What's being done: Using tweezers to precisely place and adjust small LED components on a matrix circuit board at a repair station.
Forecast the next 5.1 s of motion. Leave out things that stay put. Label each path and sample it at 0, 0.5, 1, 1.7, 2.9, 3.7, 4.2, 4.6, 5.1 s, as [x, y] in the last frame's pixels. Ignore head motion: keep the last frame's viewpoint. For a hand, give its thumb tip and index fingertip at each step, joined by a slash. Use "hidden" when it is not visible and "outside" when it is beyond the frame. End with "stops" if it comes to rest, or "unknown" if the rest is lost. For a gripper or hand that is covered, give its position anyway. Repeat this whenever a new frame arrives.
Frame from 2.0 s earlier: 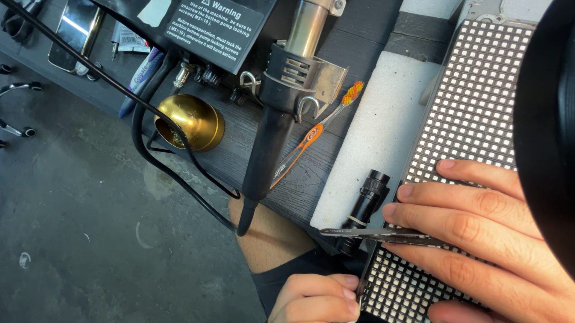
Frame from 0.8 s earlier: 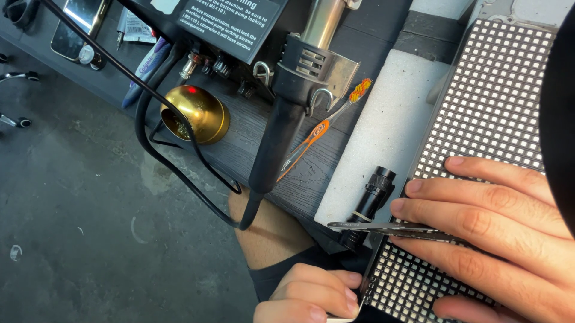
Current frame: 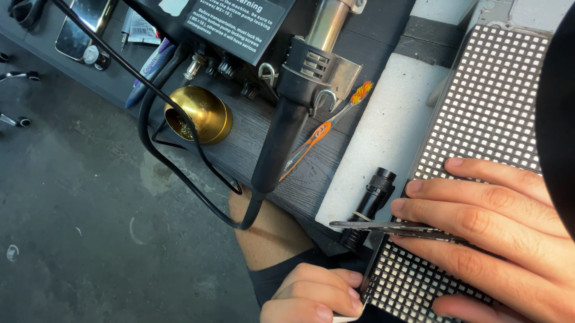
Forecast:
black curved tweezers: [398, 230] [399, 231] [401, 231] [401, 230] [435, 234] outside outside outside outside
silver perforated tweezers: [343, 319] [311, 317] [307, 316] [307, 314] [311, 215] [318, 168] stops
left hand: outside/[320, 313] outside/[316, 306] [339, 312]/[323, 304] [333, 319]/[323, 300] [308, 244]/[297, 216] outside outside unknown
right hand: [433, 318]/[394, 239] [435, 320]/[394, 238] [439, 319]/[394, 238] outside/[398, 240] outside/[412, 249] outside unknown

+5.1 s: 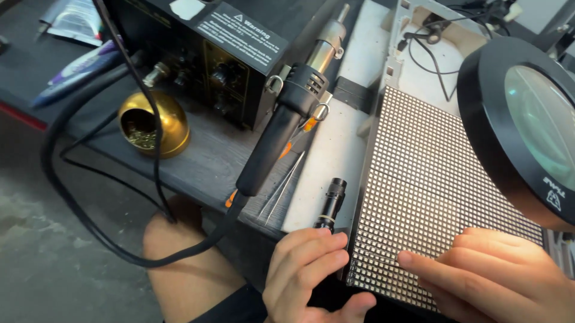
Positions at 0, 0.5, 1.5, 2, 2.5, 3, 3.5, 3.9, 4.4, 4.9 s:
black curved tweezers: [418, 268] [374, 262] [369, 259] [362, 255] [358, 250] [353, 248] [357, 252] [372, 263] stops
small black flashlight: [329, 212] [329, 212] [329, 212] [329, 212] [329, 212] [329, 212] [332, 199] stops
left hand: [371, 298]/[347, 258] [360, 284]/[341, 250] [350, 280]/[340, 247] [354, 283]/[338, 250] [356, 276]/[334, 265] [356, 277]/[335, 260] [358, 288]/[329, 250] [349, 290]/[331, 274] [353, 287]/[334, 270] [353, 280]/[334, 268]
right hand: [423, 281]/[398, 252] [406, 290]/[381, 259] [407, 294]/[370, 260] [402, 288]/[367, 256] [399, 274]/[366, 251] [389, 268]/[360, 243] [395, 277]/[365, 252] [409, 281]/[377, 252] [405, 292]/[377, 258] [408, 293]/[374, 255]

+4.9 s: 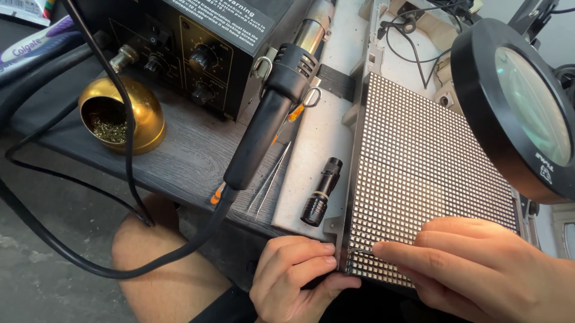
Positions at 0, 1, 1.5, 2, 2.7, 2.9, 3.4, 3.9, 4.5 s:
black curved tweezers: [368, 253] [364, 246] [357, 244] [352, 242] [364, 251] [368, 254] [379, 263] [370, 249] [363, 247]
right hand: [408, 282]/[374, 246] [407, 273]/[370, 246] [401, 270]/[365, 242] [390, 259]/[365, 246] [390, 242]/[418, 253] [394, 248]/[412, 261] [412, 275]/[381, 247] [413, 264]/[381, 241] [408, 273]/[372, 242]

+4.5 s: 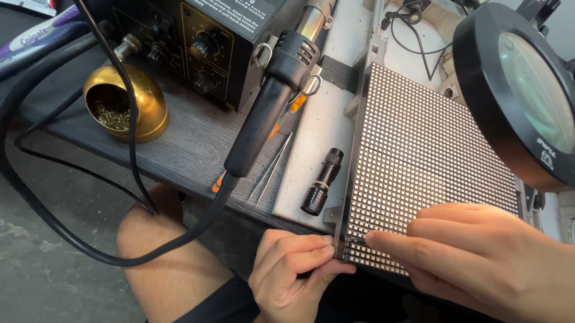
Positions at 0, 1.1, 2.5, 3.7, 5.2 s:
black curved tweezers: [361, 240] hidden [378, 245] [353, 235] hidden
left hand: [352, 260]/[333, 257] [350, 270]/[328, 264] [350, 265]/[330, 259] [349, 266]/[333, 262] [355, 277]/[340, 271]
right hand: [406, 267]/[370, 236] [369, 251]/[399, 257] [418, 270]/[387, 236] [393, 275]/[368, 247] [438, 248]/[436, 265]

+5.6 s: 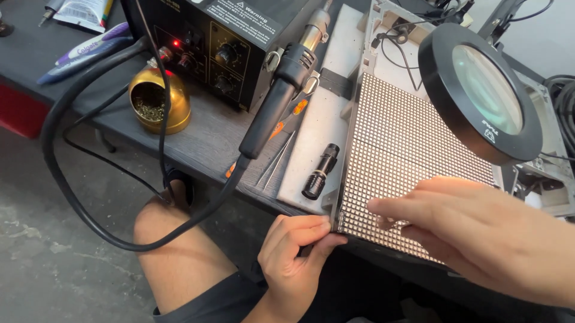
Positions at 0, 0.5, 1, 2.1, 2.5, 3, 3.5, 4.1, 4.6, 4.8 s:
black curved tweezers: [388, 220] [353, 210] [349, 210] hidden hidden [359, 210] [426, 237] [361, 207] [354, 206] [349, 204]
left hand: [343, 235]/[328, 233] [340, 229]/[326, 226] [340, 228]/[326, 225] [338, 231]/[325, 229] [338, 232]/[324, 229] [341, 238]/[324, 230] [342, 235]/[335, 218] [345, 229]/[335, 211] stops
right hand: [415, 238]/[374, 204] [394, 226]/[355, 200] [392, 227]/[352, 201] [359, 204]/[377, 203] [367, 196]/[376, 206] [408, 213]/[371, 197] [440, 246]/[406, 216] [395, 222]/[370, 202] [393, 230]/[357, 198] [389, 227]/[356, 199]

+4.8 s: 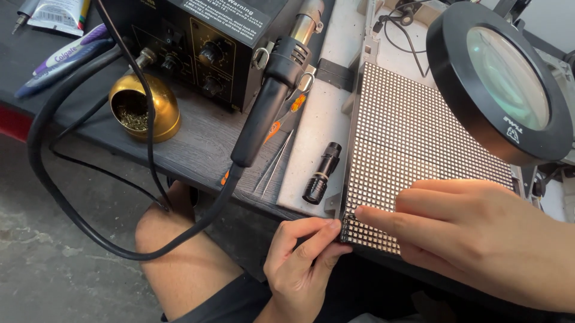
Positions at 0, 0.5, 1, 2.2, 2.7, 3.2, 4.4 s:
black curved tweezers: [354, 215] [359, 219] [365, 223] [431, 207] [429, 216] [454, 318] [327, 191]
left hand: [343, 241]/[335, 223] [341, 237]/[332, 225] [339, 242]/[331, 226] [351, 230]/[338, 207] [334, 235]/[335, 227] outside [341, 195]/[327, 184]
right hand: [399, 239]/[361, 210] [387, 237]/[362, 224] [410, 224]/[375, 215] [429, 212]/[421, 189] [436, 229]/[433, 206] outside [406, 260]/[391, 173]

